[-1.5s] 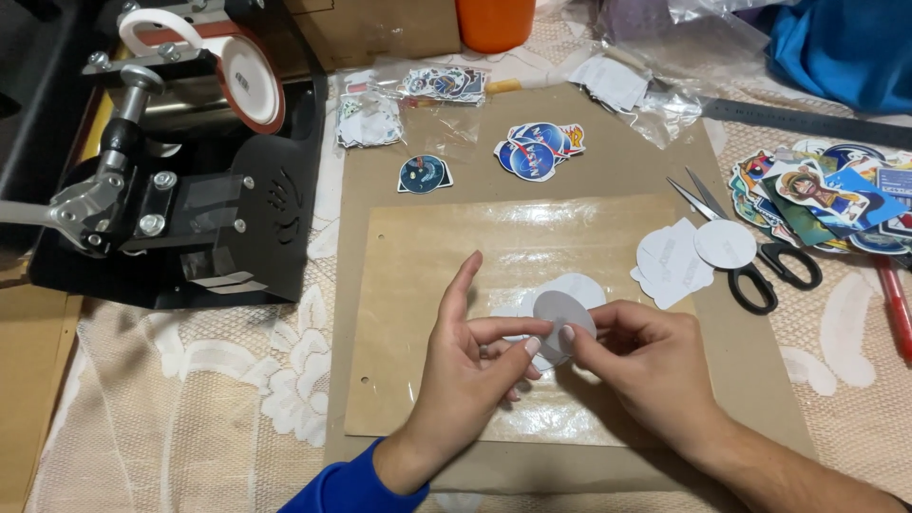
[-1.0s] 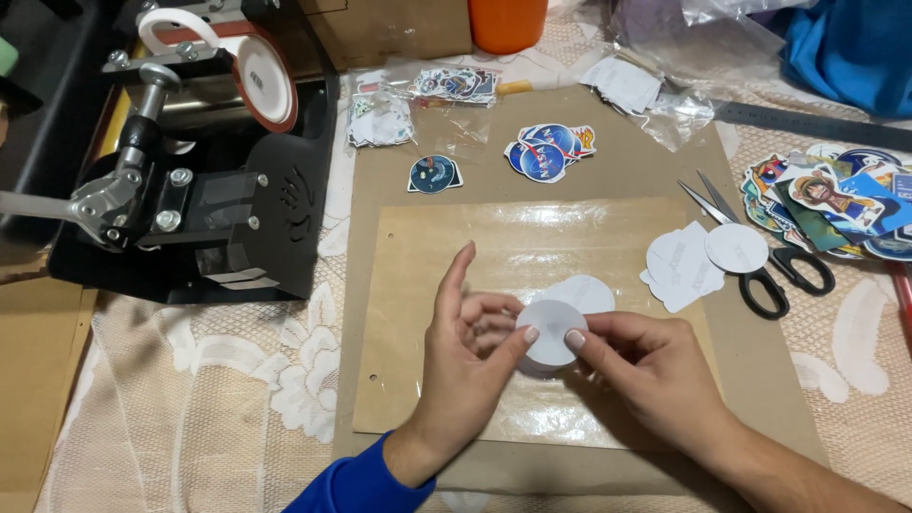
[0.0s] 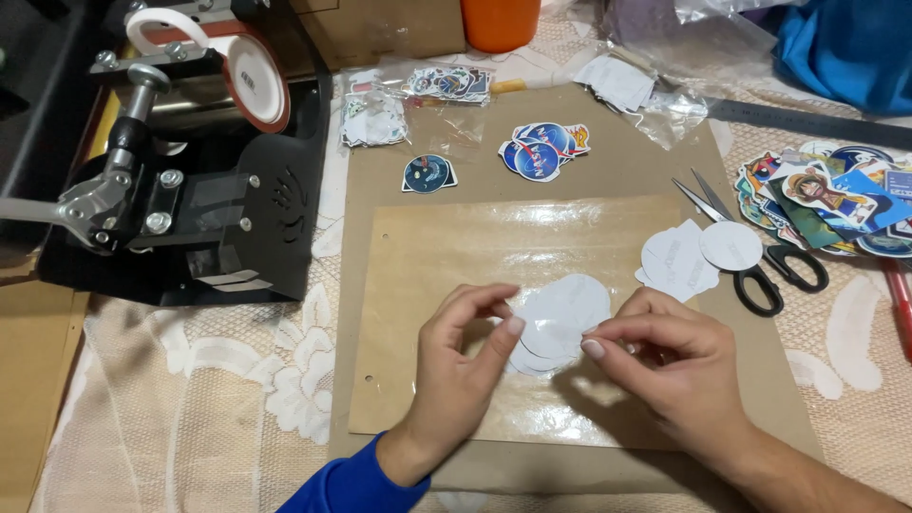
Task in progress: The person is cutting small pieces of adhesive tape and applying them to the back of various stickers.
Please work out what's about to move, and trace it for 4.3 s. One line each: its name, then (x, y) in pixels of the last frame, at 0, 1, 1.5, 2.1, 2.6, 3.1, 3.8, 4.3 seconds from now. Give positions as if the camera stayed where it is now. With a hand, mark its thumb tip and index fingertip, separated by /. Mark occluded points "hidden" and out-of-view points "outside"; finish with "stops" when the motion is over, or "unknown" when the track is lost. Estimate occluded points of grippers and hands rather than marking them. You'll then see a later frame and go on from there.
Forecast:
black-handled scissors: (742, 245) (743, 242) (750, 212) (599, 395) (570, 392) (575, 394) (576, 361) (576, 356)
short strip of clear tape: (510, 312) (521, 321) (518, 324) (515, 312) (511, 311) (509, 309) (482, 292) (491, 301)
left hand: (517, 319)/(519, 290) (518, 324)/(515, 319) (516, 329)/(513, 323) (499, 320)/(514, 310) (497, 313)/(517, 310) (494, 310)/(515, 311) (478, 295)/(442, 222) (486, 299)/(452, 222)
right hand: (589, 345)/(588, 337) (774, 285)/(766, 234) (791, 263)/(785, 189) (560, 452)/(600, 419) (541, 451)/(578, 424) (541, 442)/(575, 423) (563, 408)/(585, 381) (571, 390)/(592, 377)

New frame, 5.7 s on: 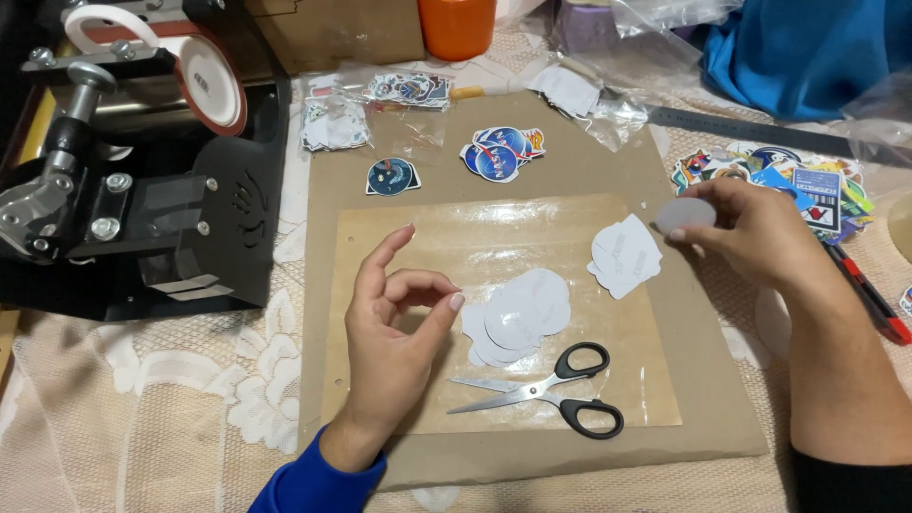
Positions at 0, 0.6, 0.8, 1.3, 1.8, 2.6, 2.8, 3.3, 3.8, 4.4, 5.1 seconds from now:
small round white-backed sticker: (685, 218) (555, 292) (558, 290) (566, 296) (523, 335) (523, 318) stops
large round white-backed sticker: (621, 252) (621, 252) (621, 252) (621, 252) (621, 252) (621, 252) (621, 252) (621, 252) (625, 256) (628, 262) (591, 237)
irregular white-backed die-cut sticker: hidden hidden hidden hidden hidden hidden hidden hidden (620, 276) (625, 283) (582, 250)
left hand: (458, 296)/(411, 228) (508, 369)/(495, 248) (509, 367)/(496, 248) (533, 375)/(495, 254) (512, 334)/(454, 245) (475, 312)/(476, 295) (474, 311)/(474, 292) (473, 312)/(469, 286) (473, 311)/(469, 283) (469, 307)/(466, 281) (477, 315)/(472, 282)
right hand: (675, 239)/(681, 204) (580, 300)/(547, 304) (581, 300)/(548, 308) (566, 307)/(545, 309) (539, 348)/(501, 345) (633, 272)/(653, 252) (637, 273)/(655, 248) (625, 272)/(615, 213) (634, 275)/(615, 227) (638, 233)/(641, 243) (633, 218)/(636, 225)

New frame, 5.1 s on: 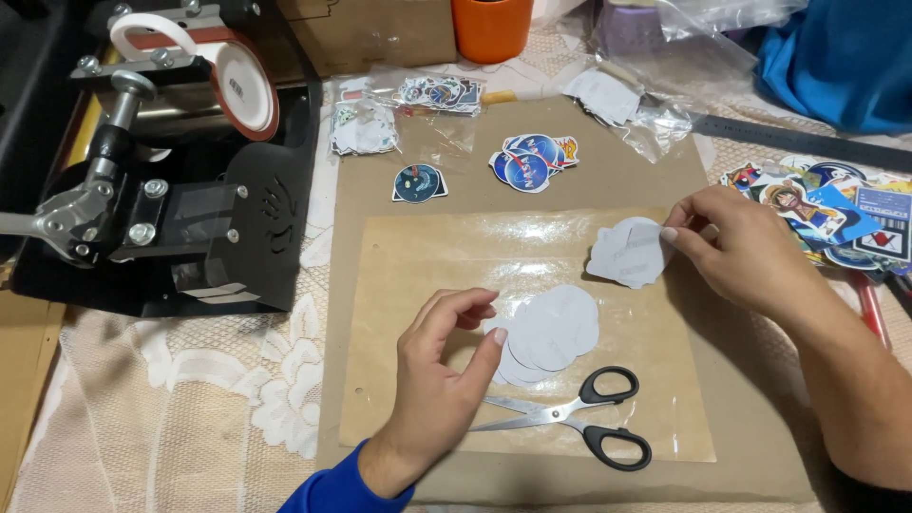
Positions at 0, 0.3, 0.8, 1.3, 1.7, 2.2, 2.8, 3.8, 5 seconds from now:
Argentina flag sticker: (641, 249) (626, 248) (625, 251) (616, 327) (566, 340) (555, 302) (571, 302) (546, 319) (543, 325)
left hand: (500, 331)/(496, 297) (536, 366)/(512, 271) (628, 335)/(596, 205) (539, 307)/(511, 246) (545, 344)/(507, 267) (545, 328)/(548, 328) (547, 337)/(567, 312) (557, 334)/(536, 321) (538, 323)/(548, 322)
right hand: (670, 231)/(673, 238) (660, 227)/(658, 237) (657, 224)/(655, 232) (669, 330)/(678, 343) (599, 354)/(617, 282) (584, 307)/(571, 316) (575, 313)/(585, 320) (569, 317)/(558, 328) (577, 308)/(581, 348)

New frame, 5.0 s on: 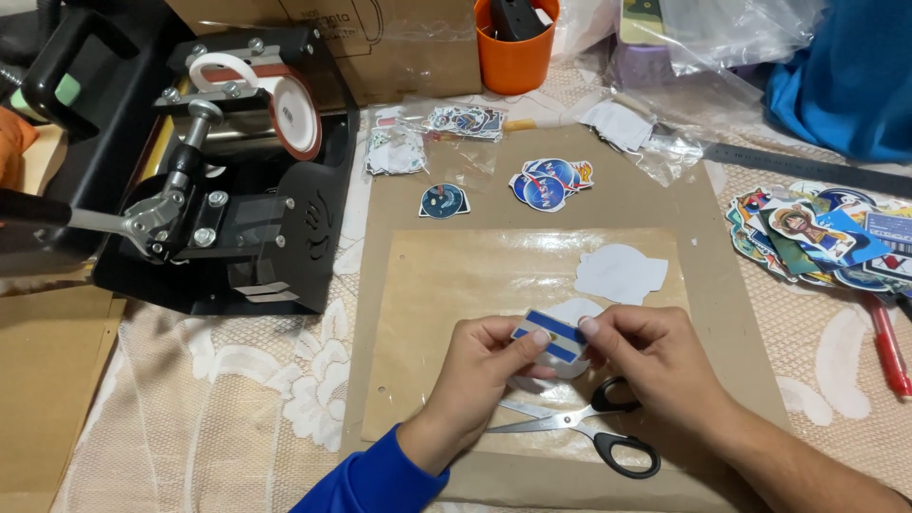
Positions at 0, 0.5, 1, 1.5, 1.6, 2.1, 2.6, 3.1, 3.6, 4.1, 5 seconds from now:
Argentina flag sticker: (550, 338) (555, 324) (536, 342) (515, 248) (516, 220) (538, 224) (565, 229) (546, 349) stops
long strip of clear tape: hidden hidden hidden hidden hidden hidden hidden (254, 309) (270, 301) (271, 363) (552, 358)
left hand: (546, 335)/(557, 337) (537, 322)/(551, 326) (554, 341)/(549, 353) (512, 270)/(523, 239) (510, 226)/(527, 216) (438, 177)/(467, 142) (546, 238)/(538, 207) (306, 336)/(306, 322) (266, 303)/(264, 303) (273, 363)/(273, 366) (526, 366)/(526, 370)
right hand: (584, 324)/(588, 362) (581, 327)/(598, 353) (571, 337)/(570, 351) outside outside outside outside (557, 419)/(544, 400) (597, 372)/(587, 365) (629, 406)/(624, 390) (597, 349)/(598, 345)

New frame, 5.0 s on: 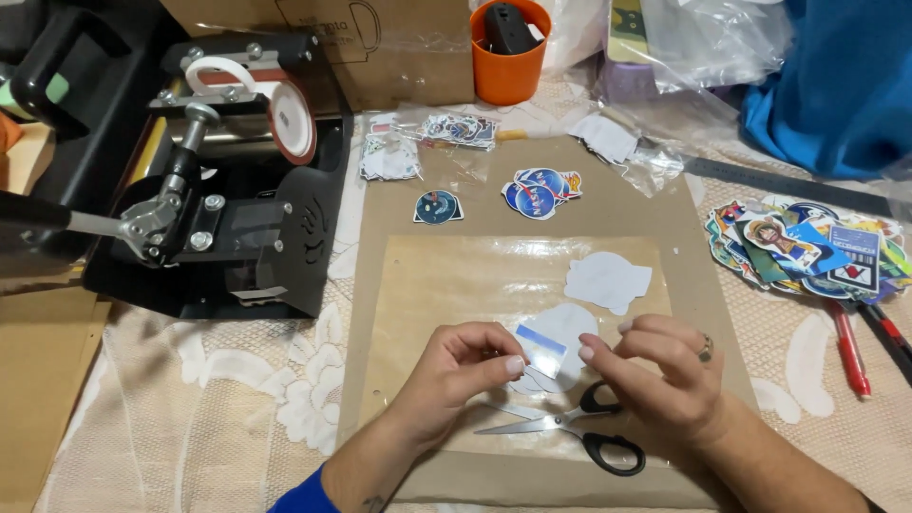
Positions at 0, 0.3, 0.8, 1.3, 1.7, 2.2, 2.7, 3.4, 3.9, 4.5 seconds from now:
long strip of clear tape: (549, 358) (548, 379) (547, 355) (537, 362) (542, 371) (505, 324) (561, 399) (517, 351) (504, 336) (497, 331)
left hand: (524, 366)/(523, 370) (523, 384)/(523, 388) (519, 354)/(525, 356) (519, 360)/(519, 363) (525, 372)/(524, 376) (488, 327)/(496, 313) (542, 398)/(552, 394) (513, 349)/(506, 353) (498, 340)/(490, 337) (482, 336)/(487, 332)
right hand: (589, 349)/(592, 346) (590, 370)/(583, 373) (583, 354)/(590, 366) (600, 352)/(623, 343) (577, 363)/(593, 390) (586, 371)/(597, 366) (590, 401)/(605, 400) (606, 453)/(564, 426) (619, 452)/(580, 421) (543, 454)/(558, 431)

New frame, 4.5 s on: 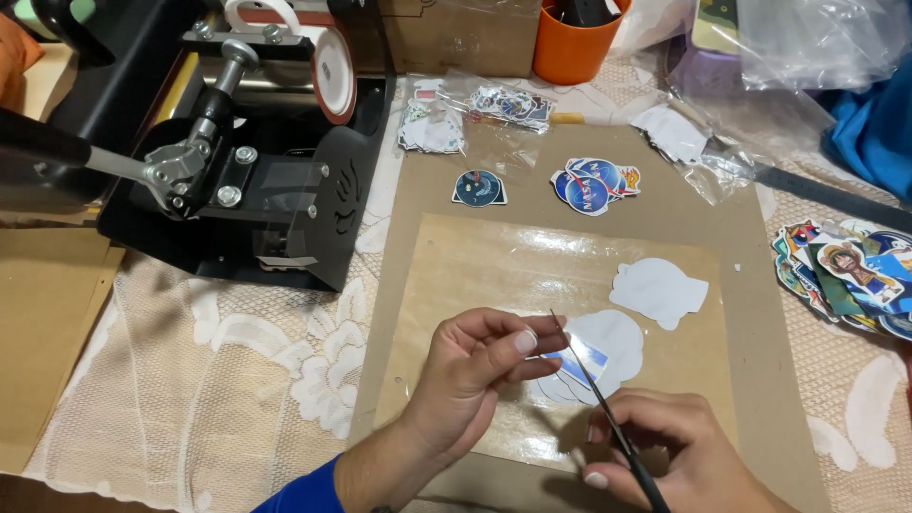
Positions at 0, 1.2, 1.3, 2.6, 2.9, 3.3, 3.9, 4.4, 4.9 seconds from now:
black-handled scissors: (616, 427) (617, 414) (619, 395) (598, 446) (606, 447) stops
large round white-backed sticker: (654, 288) (654, 288) (654, 288) (654, 288) (654, 288) (651, 288) (655, 261) (567, 330) (570, 327)
irregular white-backed die-cut sticker: hidden hidden hidden hidden hidden hidden (630, 260) (539, 317) (538, 310)
long strip of clear tape: (553, 338) (550, 344) (530, 333) (539, 324) (539, 324) (539, 324) (541, 325) hidden hidden
left hand: (530, 340)/(534, 334) (538, 343)/(539, 336) (527, 336)/(516, 311) (538, 324)/(495, 242) (534, 328)/(495, 246) (533, 327)/(503, 250) (536, 327)/(503, 251) (531, 318)/(450, 223) (521, 311)/(438, 222)
right hand: (579, 473)/(596, 448) (578, 445)/(601, 429) (588, 439)/(612, 420) (654, 477)/(599, 452) (676, 315)/(683, 262) (655, 324)/(664, 263) (650, 281)/(662, 249) (586, 319)/(573, 297) (589, 318)/(593, 316)

